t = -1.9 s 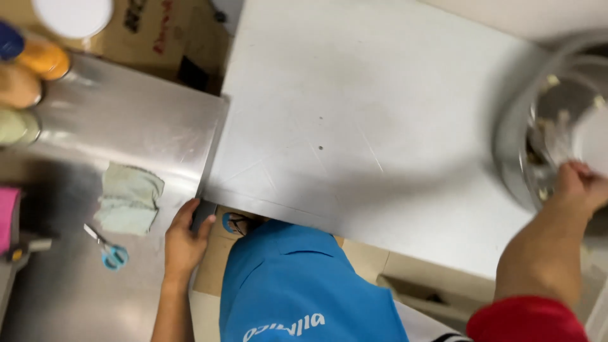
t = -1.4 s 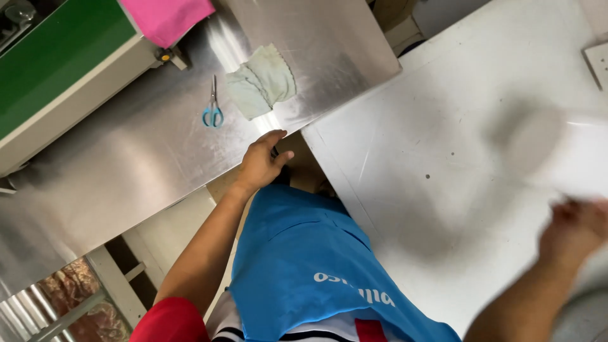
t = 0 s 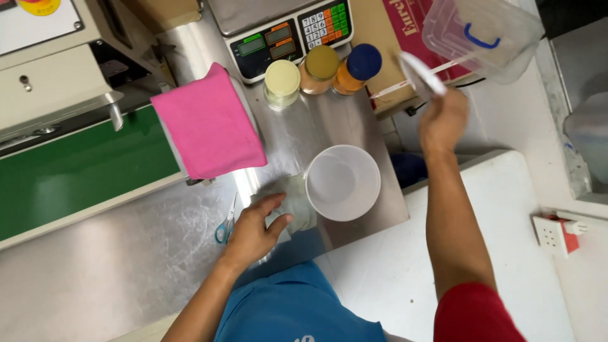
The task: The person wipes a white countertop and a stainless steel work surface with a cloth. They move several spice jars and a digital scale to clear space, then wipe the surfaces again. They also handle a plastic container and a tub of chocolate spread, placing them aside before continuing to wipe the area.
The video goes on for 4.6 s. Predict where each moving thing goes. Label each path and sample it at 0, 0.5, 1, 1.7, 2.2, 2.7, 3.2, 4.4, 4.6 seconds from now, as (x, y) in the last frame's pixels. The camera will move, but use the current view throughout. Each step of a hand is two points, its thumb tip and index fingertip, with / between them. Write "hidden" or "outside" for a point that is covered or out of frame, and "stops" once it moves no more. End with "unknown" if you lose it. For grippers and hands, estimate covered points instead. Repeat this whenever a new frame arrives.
white plastic tub: (342, 183) (343, 190) (345, 191) (342, 189) (339, 177) (345, 185) (364, 187) (355, 186) (359, 182)
round tub lid with chocolate label: (422, 76) (344, 186) (346, 188) (344, 186) (339, 175) (345, 183) (366, 185) (356, 184) (360, 180)
grey-green wiping cloth: (290, 202) (290, 202) (290, 202) (287, 211) (342, 153) (350, 161) (364, 171) (352, 163) (339, 173)
left hand: (292, 215)/(285, 193) (324, 191)/(312, 174) (318, 192)/(313, 160) (270, 195)/(258, 176) (320, 194)/(310, 166) (323, 199)/(320, 174) (330, 191)/(329, 170) (334, 188)/(325, 183) (335, 163)/(326, 177)
right hand: (439, 99)/(444, 88) (369, 171)/(374, 155) (361, 174)/(374, 152) (271, 233)/(262, 219) (328, 178)/(326, 156) (335, 184)/(331, 161) (352, 205)/(348, 179) (346, 171)/(360, 145) (311, 199)/(316, 170)

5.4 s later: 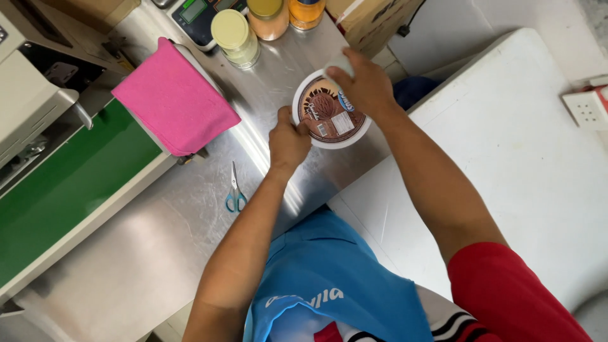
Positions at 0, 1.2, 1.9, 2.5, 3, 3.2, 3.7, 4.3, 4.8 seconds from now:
white plastic tub: (332, 110) outside hidden hidden hidden hidden hidden hidden hidden
round tub lid with chocolate label: (332, 108) outside hidden hidden hidden hidden hidden hidden hidden
grey-green wiping cloth: (342, 68) (393, 147) (380, 127) (304, 154) (255, 141) (275, 153) (271, 163) (230, 211) (216, 207)
blue-handled scissors: (236, 192) (236, 192) (236, 192) (239, 190) (259, 192) (229, 205) (202, 212) (169, 207) (164, 214)
left hand: (302, 122)/(296, 110) outside (208, 13)/outside (251, 192)/(241, 186) (272, 201)/(259, 197) (249, 203)/(233, 201) (218, 200)/(204, 212) (184, 199)/(195, 208) (180, 206)/(191, 220)
right hand: (328, 72)/(341, 51) (386, 136)/(401, 122) (371, 115)/(387, 102) (300, 125)/(301, 119) (258, 130)/(271, 131) (270, 126)/(279, 134) (267, 159)/(267, 153) (229, 200)/(224, 177) (210, 198)/(206, 189)

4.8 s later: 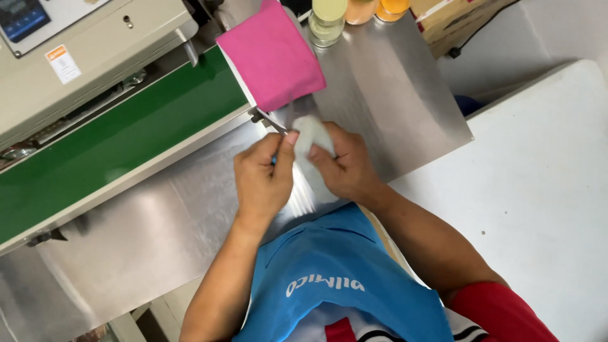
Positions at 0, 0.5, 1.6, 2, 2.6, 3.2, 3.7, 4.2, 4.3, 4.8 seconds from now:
grey-green wiping cloth: (313, 147) (304, 123) (328, 150) (383, 111) (324, 122) (278, 138) (288, 121) (350, 116) (364, 115) (378, 132)
blue-handled scissors: (278, 136) (299, 137) (302, 134) (303, 131) (277, 124) (251, 116) (257, 105) (265, 84) (267, 61) (270, 62)
left hand: (293, 133)/(295, 151) (280, 119)/(286, 87) (308, 136)/(312, 136) (290, 134)/(296, 134) (316, 145)/(321, 146) (256, 101)/(286, 83) (267, 110)/(274, 107) (231, 37)/(238, 35) (254, 20)/(238, 17) (293, 62)/(279, 33)
right hand: (312, 136)/(306, 129) (305, 132)/(294, 127) (336, 137)/(332, 126) (373, 106)/(370, 104) (318, 124)/(330, 106) (275, 156)/(282, 110) (286, 134)/(290, 109) (344, 112)/(348, 104) (359, 108)/(360, 103) (388, 147)/(385, 120)

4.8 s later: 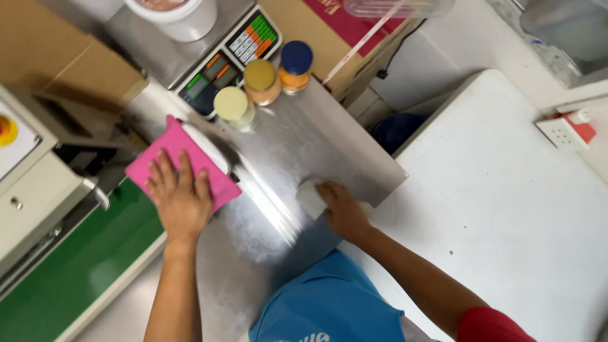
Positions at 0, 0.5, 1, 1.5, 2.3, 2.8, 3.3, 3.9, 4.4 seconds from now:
blue-handled scissors: (181, 181) (185, 182) (192, 187) (196, 189) (189, 193) stops
clear plastic container with blue latch: (570, 28) (570, 28) (540, 13) (553, 23) (490, 140) stops
green seasoning packet: hidden hidden hidden (598, 27) (598, 27) (532, 164) (477, 142) (463, 157) (464, 159)
left hand: (203, 174)/(182, 152) (189, 181)/(154, 158) (192, 180)/(161, 157) (196, 180)/(164, 157) (198, 186)/(165, 162) (198, 185)/(168, 162) (203, 182)/(169, 161) stops
right hand: (328, 210)/(318, 187) (366, 150)/(364, 137) (540, 6)/outside (547, 43)/(549, 52) (457, 187)/(475, 182) (541, 177)/(569, 174) (490, 161)/(497, 148) (479, 162)/(474, 159) (479, 144)/(481, 145)

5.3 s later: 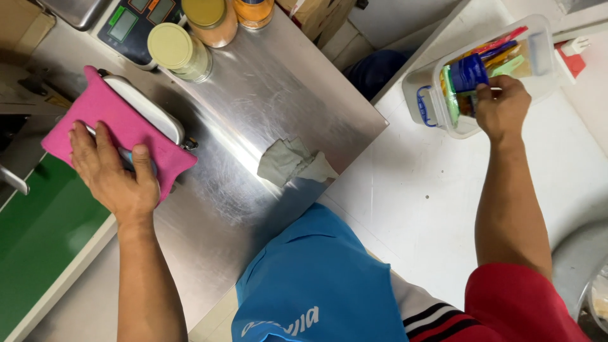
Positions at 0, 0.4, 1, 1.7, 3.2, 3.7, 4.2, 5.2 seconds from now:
blue-handled scissors: (125, 156) (125, 154) (125, 155) (125, 154) (142, 152) hidden hidden (131, 161)
blue seasoning packet: (468, 76) (469, 83) (470, 95) stops
bunch of yellow, red and green packets: (500, 53) (500, 53) (494, 63) (485, 55) hidden hidden outside hidden
left hand: (141, 146)/(100, 123) (141, 146)/(99, 122) (140, 147)/(100, 124) (140, 143)/(102, 122) (126, 141)/(119, 147) unknown
right hand: (483, 85)/(486, 84) (457, 98)/(454, 97) (491, 77)/(493, 73) (494, 37)/(518, 54) unknown

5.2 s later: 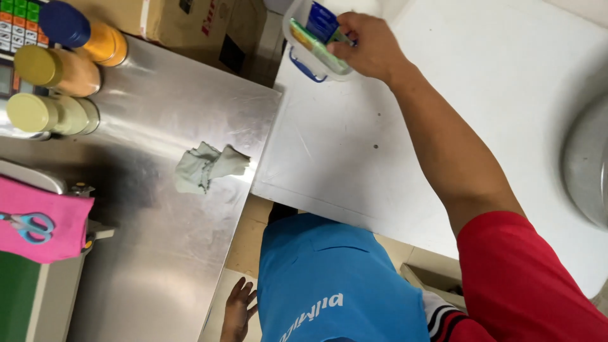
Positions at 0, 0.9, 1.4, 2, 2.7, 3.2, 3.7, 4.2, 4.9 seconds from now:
grey-green wiping cloth: (209, 166) (209, 166) (209, 166) (209, 166) (209, 166) (209, 166) (209, 166) (183, 156) (179, 152)
clear plastic container with blue latch: (328, 38) (328, 38) (328, 38) (343, 24) (365, 12) (360, 51) (336, 135) stops
green seasoning packet: (318, 48) outside hidden hidden hidden hidden hidden hidden hidden
left hand: (248, 283)/(245, 277) (265, 259)/(263, 261) (280, 253)/(280, 247) (257, 265)/(251, 258) (244, 267)/(239, 260) (221, 245)/(215, 230) (197, 187)/(196, 178) (212, 176)/(197, 159) (191, 168)/(188, 155)
right hand: (329, 47)/(336, 22) outside (458, 69)/(460, 65) (366, 13)/(355, 13) outside (386, 77)/(406, 54) (361, 151)/(397, 138) (277, 1)/outside outside

